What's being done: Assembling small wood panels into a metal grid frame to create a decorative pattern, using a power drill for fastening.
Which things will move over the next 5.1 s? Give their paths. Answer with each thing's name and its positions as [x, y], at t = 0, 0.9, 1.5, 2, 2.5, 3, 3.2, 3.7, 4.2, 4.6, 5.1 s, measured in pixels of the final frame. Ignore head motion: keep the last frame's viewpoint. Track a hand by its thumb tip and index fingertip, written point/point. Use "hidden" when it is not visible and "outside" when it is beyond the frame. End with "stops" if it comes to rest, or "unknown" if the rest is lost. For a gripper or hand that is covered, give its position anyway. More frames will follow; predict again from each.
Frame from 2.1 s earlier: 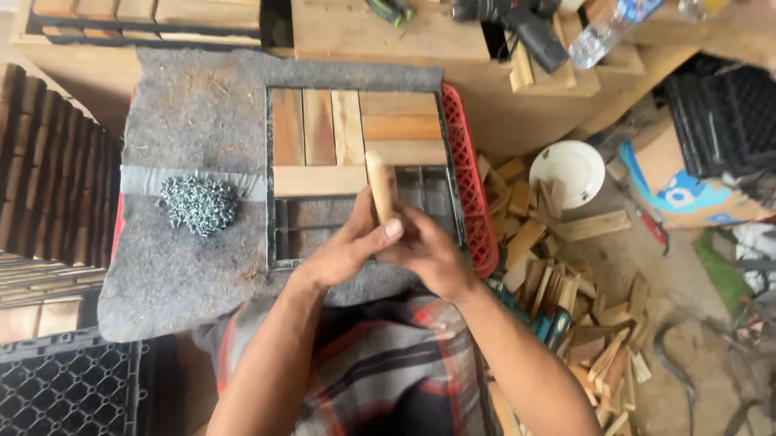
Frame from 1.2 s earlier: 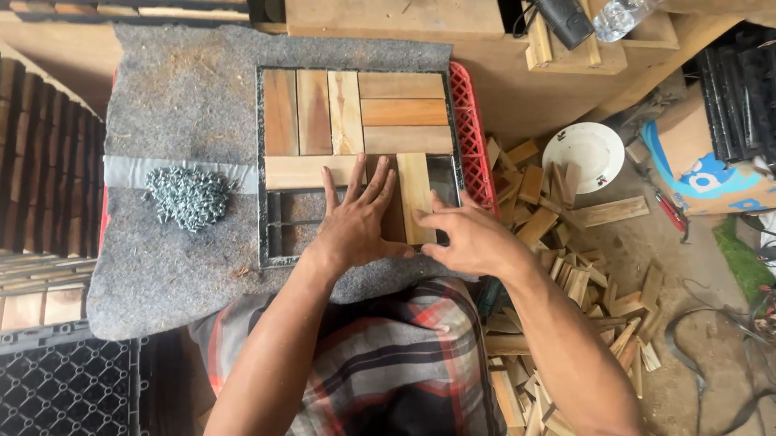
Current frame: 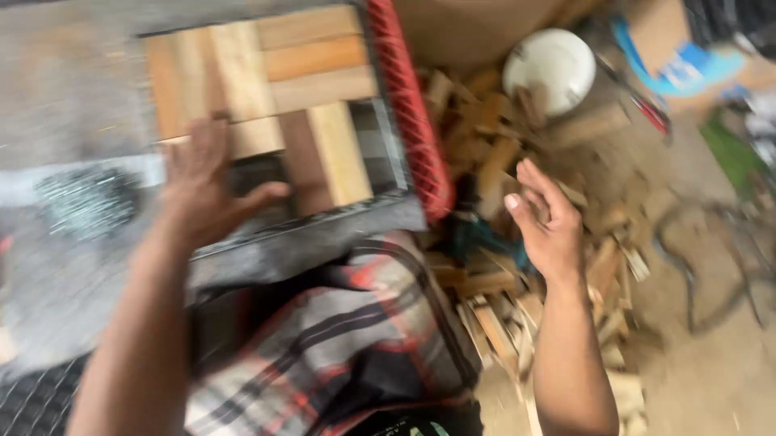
pale streaked wood slat: hidden hidden hidden hidden [475, 177] [375, 147] [375, 159] [375, 143] [360, 146] [359, 139] [359, 139]
medium brown wood slat: hidden hidden hidden [615, 197] [425, 212] [205, 189] [209, 193] [208, 181] [200, 173] [202, 169] [154, 189]
golden tan wood slat: hidden hidden hidden [567, 162] [386, 134] [199, 127] [219, 134] [215, 132] [217, 134] [213, 135] [195, 137]
left hand: [285, 193]/[222, 123] [549, 244]/[561, 204] [530, 214]/[521, 196] [607, 217]/[564, 162] [444, 164]/[438, 172] [267, 135]/[268, 132] [281, 146]/[276, 141] [270, 139]/[271, 143] [270, 139]/[269, 143] [268, 138]/[268, 143] [217, 141]/[258, 118]
right hand: [508, 198]/[524, 165] [470, 288]/[467, 265] [528, 208]/[542, 182] [585, 210]/[609, 166] [487, 195]/[474, 166] [387, 200]/[368, 176] [397, 163]/[358, 145] [359, 159]/[376, 139] [368, 213]/[354, 158] [338, 174]/[321, 117] [249, 220]/[263, 148]

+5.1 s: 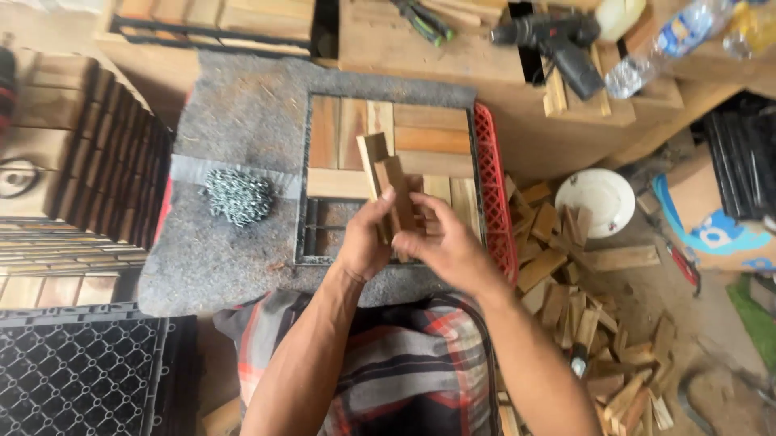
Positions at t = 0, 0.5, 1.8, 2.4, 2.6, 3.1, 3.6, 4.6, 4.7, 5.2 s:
medium brown wood slat: [398, 206] [381, 207] [354, 216] [352, 211] [353, 214] [346, 212] stops
golden tan wood slat: [373, 178] [239, 175] [307, 183] [315, 183] [316, 183] [349, 232] [358, 225] [356, 241] stops
left hand: [398, 186]/[413, 178] [278, 185]/[267, 170] [323, 207]/[293, 195] [335, 212]/[299, 194] [334, 214]/[299, 198] [348, 254]/[333, 235] [323, 245]/[312, 217] [372, 273]/[354, 225] [369, 264]/[331, 202] [348, 262]/[320, 206]
right hand: [391, 247]/[408, 199] [392, 203]/[388, 188] [384, 230]/[388, 205] [385, 221]/[399, 190] [382, 234]/[404, 183] [366, 250]/[366, 214] [396, 235]/[385, 242] [386, 257]/[389, 235] [385, 256]/[389, 235] [377, 259]/[390, 207]

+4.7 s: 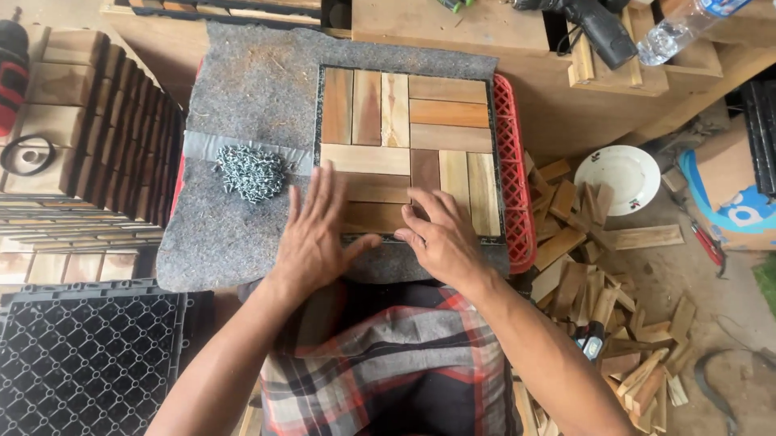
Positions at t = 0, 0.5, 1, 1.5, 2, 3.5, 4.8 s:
black grid frame with wood slats: [409, 150] [409, 150] [409, 150] [409, 150] [409, 149] [411, 152] [438, 162]
scuffed transparent sheet: hidden hidden [622, 334] [622, 334] [622, 334] [622, 334] [584, 402]
left hand: [384, 240]/[345, 177] [362, 237]/[333, 181] [349, 218]/[320, 182] [344, 219]/[316, 184] [356, 208]/[317, 182] [339, 189]/[320, 174] [406, 278]/[420, 276]
right hand: [399, 232]/[404, 211] [391, 235]/[405, 183] [368, 207]/[376, 170] [347, 201]/[353, 180] [470, 192]/[505, 179] [474, 210]/[499, 188] outside

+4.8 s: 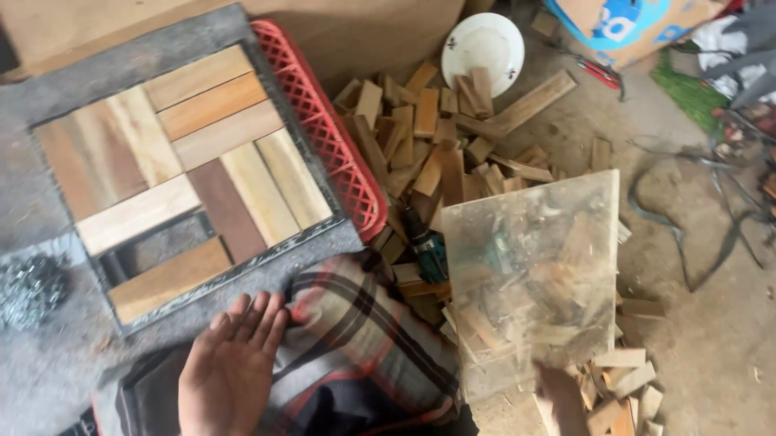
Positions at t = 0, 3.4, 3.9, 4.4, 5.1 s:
black grid frame with wood slats: [186, 176] [167, 159] [125, 145] outside outside
dark reddish-brown wood slat: [227, 211] [218, 188] [173, 173] outside outside
pale yellow wood slat: [259, 195] [252, 169] [215, 151] outside outside
pale streaked wood slat: [293, 179] [284, 153] [252, 132] outside outside
golden tan wood slat: [170, 280] [161, 250] [103, 245] outside outside
scuffed transparent sheet: [533, 285] hidden hidden hidden [255, 166]
left hand: [218, 319]/[248, 301] [210, 230]/[212, 227] [155, 213]/[148, 212] outside outside

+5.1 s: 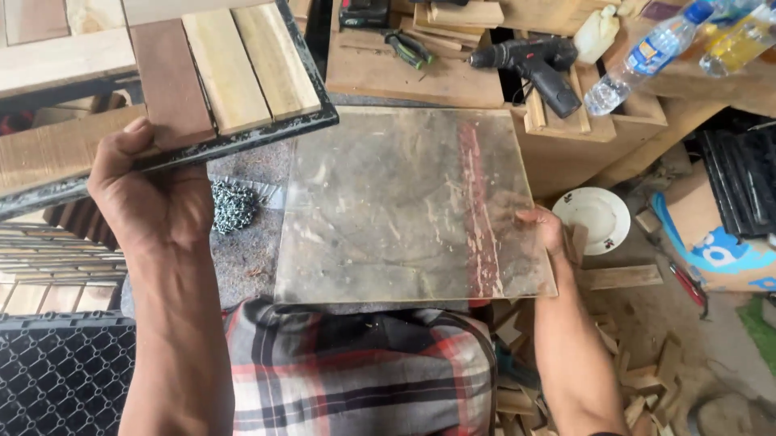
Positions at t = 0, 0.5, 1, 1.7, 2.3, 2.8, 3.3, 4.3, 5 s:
black grid frame with wood slats: [131, 42] [231, 62] [382, 169] [397, 184] stops
dark reddish-brown wood slat: [172, 82] [261, 117] [400, 208] [413, 219] stops
pale yellow wood slat: [226, 71] [310, 113] [431, 211] [442, 218] stops
pale streaked wood slat: [276, 62] [356, 109] [460, 214] [471, 223] stops
golden tan wood slat: [67, 150] [144, 167] [325, 227] [360, 249] stops
pinkish-brown wood slat: hidden hidden hidden hidden hidden hidden hidden [604, 340] [581, 279]
left hand: [152, 123]/[132, 133] [234, 162]/[221, 163] [380, 227]/[378, 221] [371, 286]/[347, 242] [369, 270]/[350, 224] [377, 284]/[368, 238] [374, 304]/[369, 238] [371, 278]/[367, 237] [392, 257]/[394, 235]
right hand: [522, 215]/[503, 195] [510, 236]/[514, 244] [483, 215]/[476, 206] [474, 281]/[497, 240] [480, 280]/[510, 244] [498, 270]/[499, 256] [515, 279]/[535, 260] [587, 341]/[593, 332] [575, 283]/[585, 281]

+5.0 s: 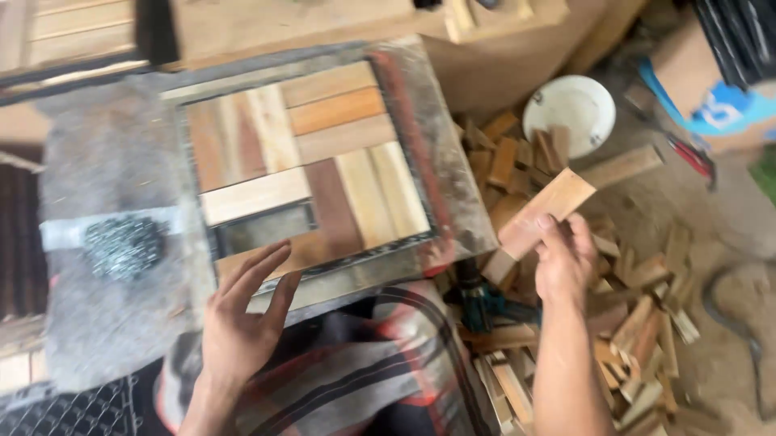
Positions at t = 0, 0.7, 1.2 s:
pinkish-brown wood slat: [547, 213] [253, 226] [265, 229]
left hand: [297, 274]/[291, 247] [233, 265]/[205, 237] [270, 260]/[221, 235]
right hand: [541, 220]/[552, 213] [297, 236]/[290, 198] [298, 251]/[296, 198]

